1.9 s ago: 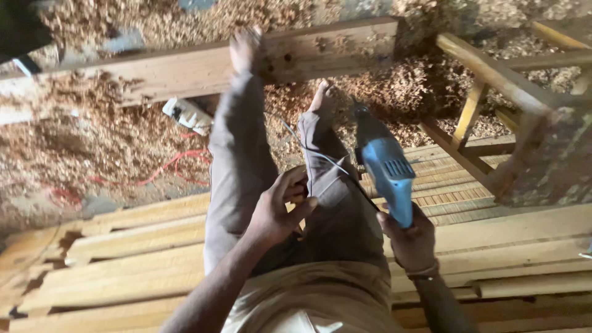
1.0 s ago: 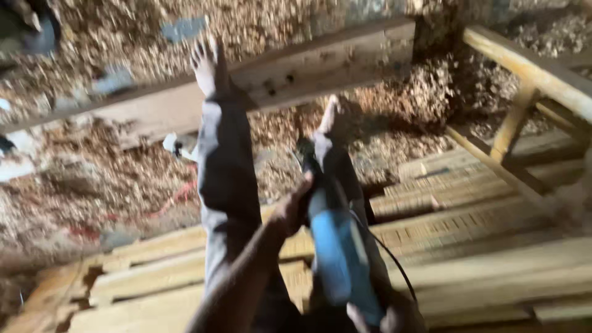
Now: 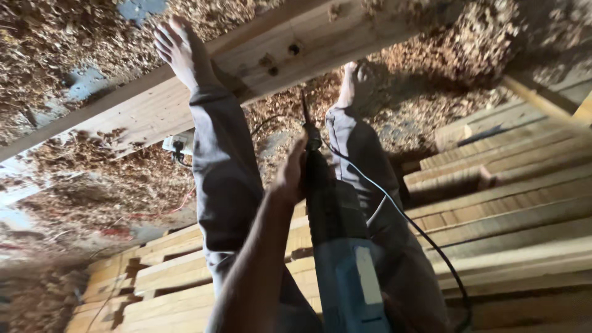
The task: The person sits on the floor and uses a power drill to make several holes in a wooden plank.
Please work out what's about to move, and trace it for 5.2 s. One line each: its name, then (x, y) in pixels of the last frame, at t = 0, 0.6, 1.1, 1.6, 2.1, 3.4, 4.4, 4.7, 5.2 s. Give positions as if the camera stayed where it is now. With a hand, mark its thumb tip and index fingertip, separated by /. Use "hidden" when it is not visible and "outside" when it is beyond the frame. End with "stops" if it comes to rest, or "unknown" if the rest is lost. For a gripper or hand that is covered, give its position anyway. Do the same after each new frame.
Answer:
blue corded power drill: (340, 245) (333, 237) (328, 234) (323, 235) (320, 231) (304, 194) (308, 179) (301, 182) (289, 166)
left hand: (304, 138)/(319, 148) (323, 121)/(322, 123) (318, 120)/(315, 114) (317, 120)/(315, 116) (317, 116)/(311, 116) (319, 234)/(283, 206) (324, 208)/(291, 178) (306, 200)/(278, 180) (294, 188)/(265, 158)
right hand: (370, 294)/(373, 278) (373, 297)/(372, 282) (369, 299)/(366, 279) (367, 303)/(360, 279) (356, 303)/(355, 277) (294, 279)/(310, 232) (299, 258)/(312, 229) (292, 256)/(306, 231) (269, 235)/(290, 216)

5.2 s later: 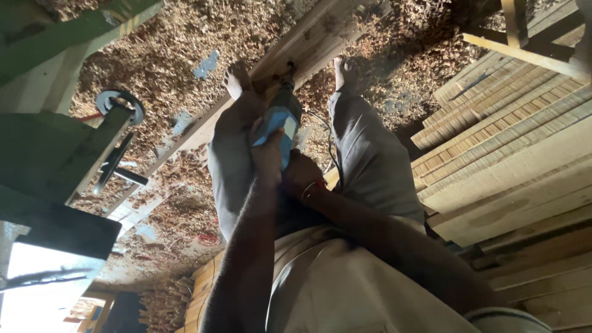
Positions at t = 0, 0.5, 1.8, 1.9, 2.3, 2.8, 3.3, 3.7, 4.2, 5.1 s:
right hand: (281, 175)/(294, 162) (278, 177)/(295, 161) (286, 179)/(299, 164) (285, 177)/(299, 164) (286, 174)/(297, 162) (280, 172)/(294, 160) (281, 173)/(295, 158) (282, 173)/(295, 157) (284, 162)/(293, 155) (280, 167)/(291, 158)

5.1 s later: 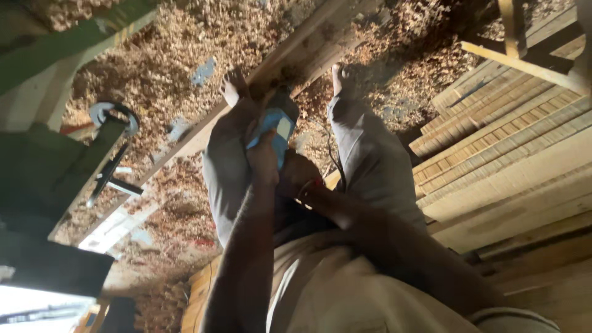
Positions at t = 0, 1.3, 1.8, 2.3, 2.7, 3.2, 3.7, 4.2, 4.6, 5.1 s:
left hand: (272, 133)/(259, 120) (278, 132)/(263, 122) (274, 131)/(271, 125) (272, 131)/(258, 120) (271, 131)/(258, 120) (273, 134)/(258, 124) (275, 136)/(261, 125) stops
right hand: (278, 172)/(289, 164) (282, 187)/(295, 169) (275, 172)/(291, 161) (282, 168)/(291, 160) (280, 170)/(290, 159) (284, 170)/(292, 160) (281, 171)/(292, 162) (282, 176)/(293, 164) (286, 178)/(295, 163) (287, 177)/(297, 163)

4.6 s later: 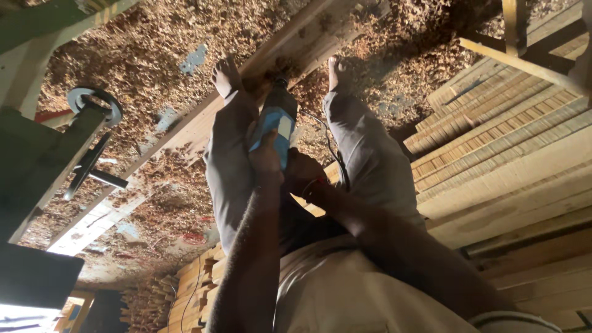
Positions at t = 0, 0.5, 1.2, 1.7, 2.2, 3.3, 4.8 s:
blue corded power drill: (276, 120) (275, 120) (276, 123) (274, 121) (274, 106) (274, 118) (274, 130)
left hand: (273, 133)/(258, 122) (273, 132)/(257, 122) (273, 133)/(258, 122) (271, 131)/(256, 122) (275, 121)/(272, 118) (276, 129)/(262, 123) (275, 144)/(264, 141)
right hand: (283, 173)/(293, 158) (284, 172)/(295, 158) (283, 172)/(293, 157) (280, 172)/(293, 157) (287, 174)/(292, 161) (294, 166)/(301, 153) (298, 172)/(304, 159)

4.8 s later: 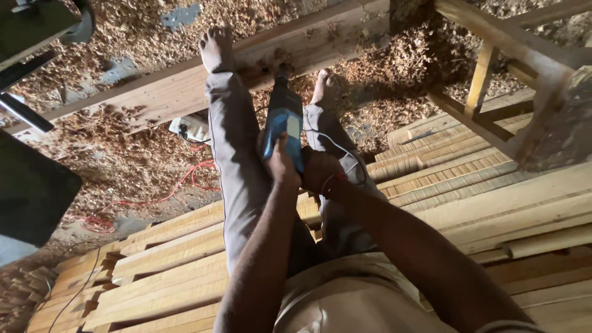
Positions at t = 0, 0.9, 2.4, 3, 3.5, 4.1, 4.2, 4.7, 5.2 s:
blue corded power drill: (284, 122) (285, 130) (383, 141) (304, 144) (307, 150) (316, 159) (317, 159) (312, 158) (301, 142)
left hand: (284, 136)/(267, 130) (279, 146)/(269, 140) (324, 189)/(319, 167) (305, 143)/(312, 145) (304, 138)/(311, 142) (306, 137)/(316, 143) (306, 138)/(316, 143) (290, 138)/(301, 140) (319, 152)/(279, 135)
right hand: (297, 172)/(306, 159) (307, 180)/(309, 163) (392, 194)/(403, 169) (335, 196)/(335, 164) (326, 188)/(323, 165) (326, 188)/(328, 157) (327, 188)/(328, 156) (308, 182)/(317, 159) (303, 179)/(310, 166)

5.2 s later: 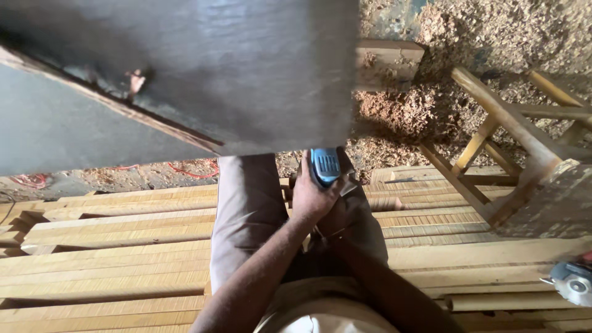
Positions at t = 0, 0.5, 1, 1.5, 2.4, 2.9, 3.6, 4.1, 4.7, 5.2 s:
blue corded power drill: (324, 162) (310, 138) (303, 148) hidden hidden (302, 128) (301, 128) (307, 128) stops
left hand: (347, 179)/(310, 148) (328, 164)/(302, 131) (321, 152)/(317, 146) (313, 145)/(305, 136) (309, 147)/(294, 132) (309, 148)/(291, 129) (306, 145)/(300, 133) (313, 147)/(294, 125) (313, 147)/(298, 126) (314, 147)/(300, 128)
right hand: (309, 196)/(318, 185) (301, 189)/(308, 178) (295, 187)/(307, 172) (298, 187)/(307, 178) (295, 177)/(307, 166) (292, 173)/(308, 170) (298, 175)/(312, 169) (298, 177)/(309, 171) (299, 181)/(309, 172) (297, 183)/(305, 174)

